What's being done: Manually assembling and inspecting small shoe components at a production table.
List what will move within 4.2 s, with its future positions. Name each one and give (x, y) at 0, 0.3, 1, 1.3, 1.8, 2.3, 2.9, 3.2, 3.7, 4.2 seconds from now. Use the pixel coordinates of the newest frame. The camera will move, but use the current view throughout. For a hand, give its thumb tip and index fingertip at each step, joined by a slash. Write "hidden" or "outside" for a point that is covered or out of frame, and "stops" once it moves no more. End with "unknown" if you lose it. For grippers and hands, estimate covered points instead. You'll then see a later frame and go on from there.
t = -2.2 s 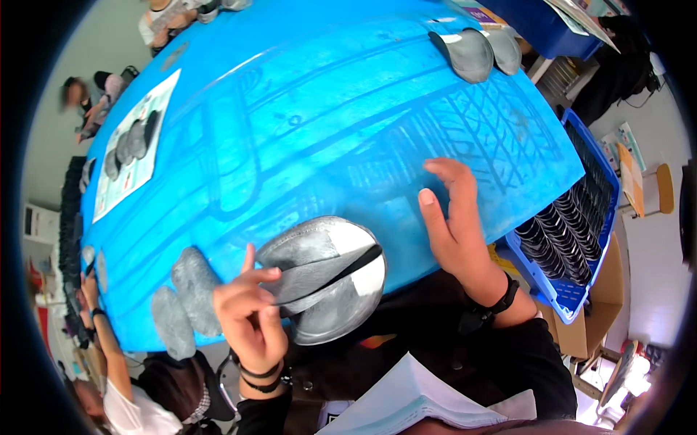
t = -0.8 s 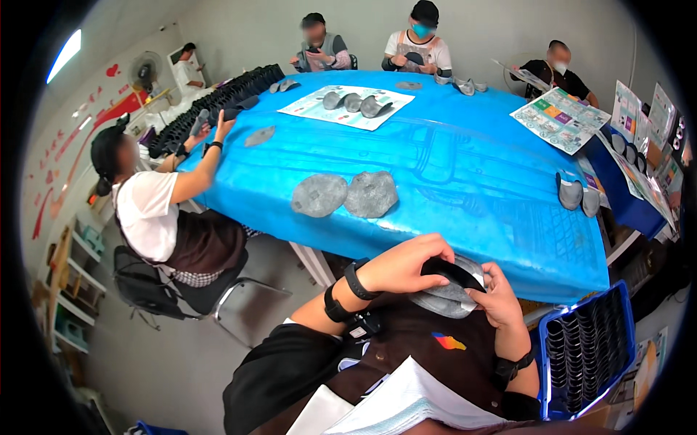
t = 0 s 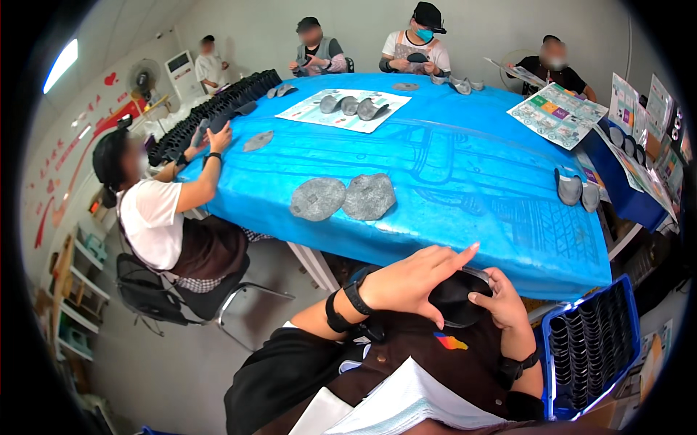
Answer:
black shoe toe cap with gray felt lining: (460, 298) (467, 299) (454, 301) (445, 303) (421, 243) (408, 225) (404, 243) (426, 276) (436, 299) (432, 294)
left hand: (440, 320)/(474, 239) (445, 328)/(474, 267) (433, 283)/(450, 261) (421, 278)/(435, 261) (395, 238)/(398, 213) (382, 221)/(384, 191) (378, 232)/(376, 207) (401, 258)/(403, 240) (413, 277)/(427, 262) (419, 277)/(419, 261)
right hand: (469, 293)/(476, 272) (479, 293)/(489, 270) (484, 304)/(495, 279) (491, 304)/(491, 275) unknown

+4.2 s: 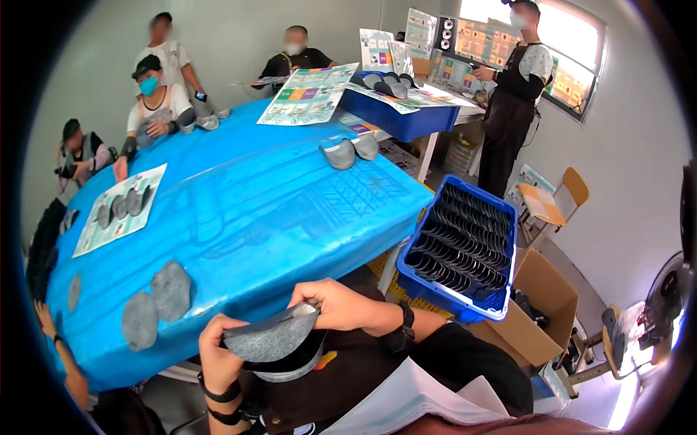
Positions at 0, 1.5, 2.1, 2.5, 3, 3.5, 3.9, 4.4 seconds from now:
black shoe toe cap with gray felt lining: (276, 343) (298, 366) (306, 372) (313, 378) (313, 378) (307, 374) (304, 361) (302, 359)
left hand: (255, 338)/(244, 326) (254, 350)/(260, 332) (258, 353)/(271, 339) (278, 358)/(278, 346) (279, 356)/(279, 349) (266, 348)/(271, 342) (257, 344)/(256, 341) (253, 341)/(215, 322)
right hand: (296, 320)/(291, 308) (315, 329)/(286, 323) (317, 340)/(292, 335) (312, 356)/(295, 342) (301, 355)/(295, 343) (298, 341)/(283, 328) (316, 320)/(307, 316) (329, 310)/(318, 273)

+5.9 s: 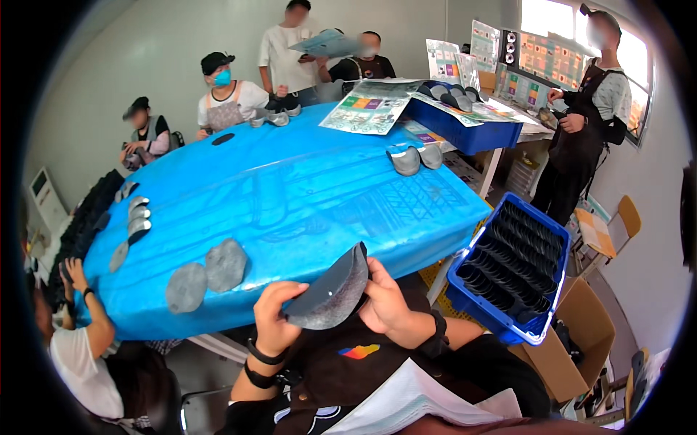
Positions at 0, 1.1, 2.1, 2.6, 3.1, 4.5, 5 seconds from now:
black shoe toe cap with gray felt lining: (330, 290) (337, 333) (350, 341) (341, 343) (334, 345) (309, 286) (304, 272)
left hand: (310, 304)/(297, 276) (292, 316)/(282, 320) (308, 321)/(311, 313) (320, 319)/(326, 302) (302, 319)/(302, 314) (270, 277)/(262, 272) (256, 269)/(247, 258)
right hand: (354, 271)/(355, 251) (367, 303)/(350, 288) (373, 307)/(359, 298) (353, 311)/(342, 299) (344, 318)/(340, 306) (331, 260)/(325, 244) (331, 246)/(325, 241)

